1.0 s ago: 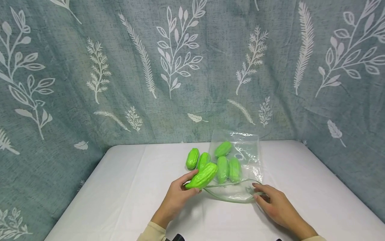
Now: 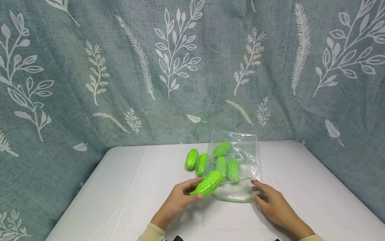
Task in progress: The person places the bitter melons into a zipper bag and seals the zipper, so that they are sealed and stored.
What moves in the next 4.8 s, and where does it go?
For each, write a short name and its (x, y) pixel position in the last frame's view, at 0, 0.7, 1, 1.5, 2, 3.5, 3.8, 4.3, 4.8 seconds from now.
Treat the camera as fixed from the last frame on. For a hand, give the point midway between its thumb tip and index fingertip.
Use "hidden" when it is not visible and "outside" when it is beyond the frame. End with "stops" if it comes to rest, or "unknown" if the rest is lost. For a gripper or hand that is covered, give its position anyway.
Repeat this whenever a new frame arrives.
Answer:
green bitter melon: (208, 184) (216, 193) (218, 194) (221, 196) (221, 197) (222, 198) (222, 199) (223, 197) (229, 193)
left hand: (208, 185) (215, 192) (218, 194) (219, 196) (220, 195) (224, 198) (225, 198) (226, 195) (230, 194)

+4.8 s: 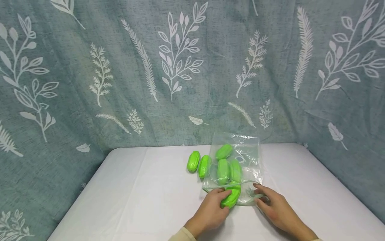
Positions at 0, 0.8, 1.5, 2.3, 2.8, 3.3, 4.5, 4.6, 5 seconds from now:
green bitter melon: (231, 195) (231, 191) (231, 191) (234, 191) (235, 187) (235, 186) (236, 181) stops
left hand: (232, 196) (232, 195) (233, 205) (239, 210) (240, 206) (240, 206) (245, 212) stops

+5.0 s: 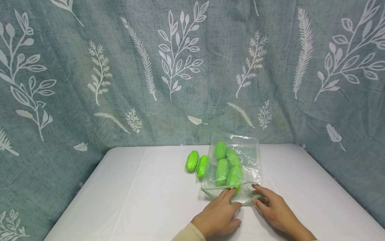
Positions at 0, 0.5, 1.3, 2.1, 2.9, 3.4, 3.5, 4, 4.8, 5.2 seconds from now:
left hand: (244, 210) (244, 209) (245, 206) (242, 204) (216, 180) (204, 171) (202, 170) (196, 163) stops

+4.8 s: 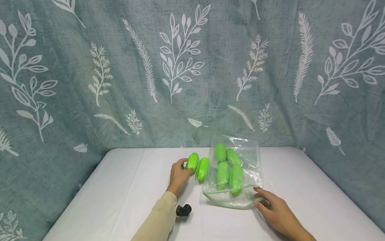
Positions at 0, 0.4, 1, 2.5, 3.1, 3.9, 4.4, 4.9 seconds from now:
green bitter melon: (192, 163) (192, 163) (192, 163) (187, 162) (186, 161) (189, 166) (191, 167) (194, 173)
left hand: (195, 163) (195, 162) (196, 160) (190, 159) (189, 160) (191, 165) (193, 168) (195, 174)

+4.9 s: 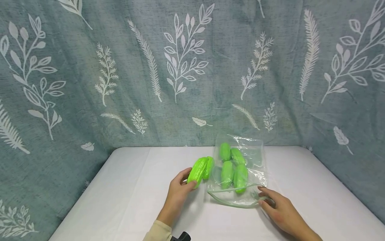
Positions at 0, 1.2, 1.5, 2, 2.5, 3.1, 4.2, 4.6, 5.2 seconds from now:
green bitter melon: (198, 172) (222, 189) (223, 190) (231, 198) (233, 202) (235, 203) (240, 202) (242, 199) (243, 199)
left hand: (199, 172) (220, 188) (221, 190) (227, 197) (232, 201) (237, 203) (239, 202) (242, 199) (243, 203)

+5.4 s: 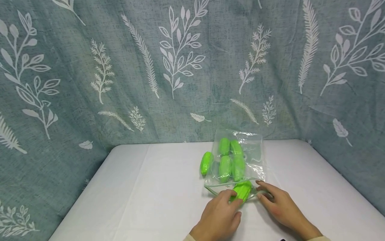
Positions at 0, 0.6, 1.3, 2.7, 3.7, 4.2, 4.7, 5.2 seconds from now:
green bitter melon: (241, 193) (243, 191) (246, 188) (247, 182) (247, 180) (248, 176) (248, 174) (248, 172)
left hand: (243, 203) (247, 208) (251, 207) (255, 209) (256, 210) (258, 205) (262, 201) (260, 200)

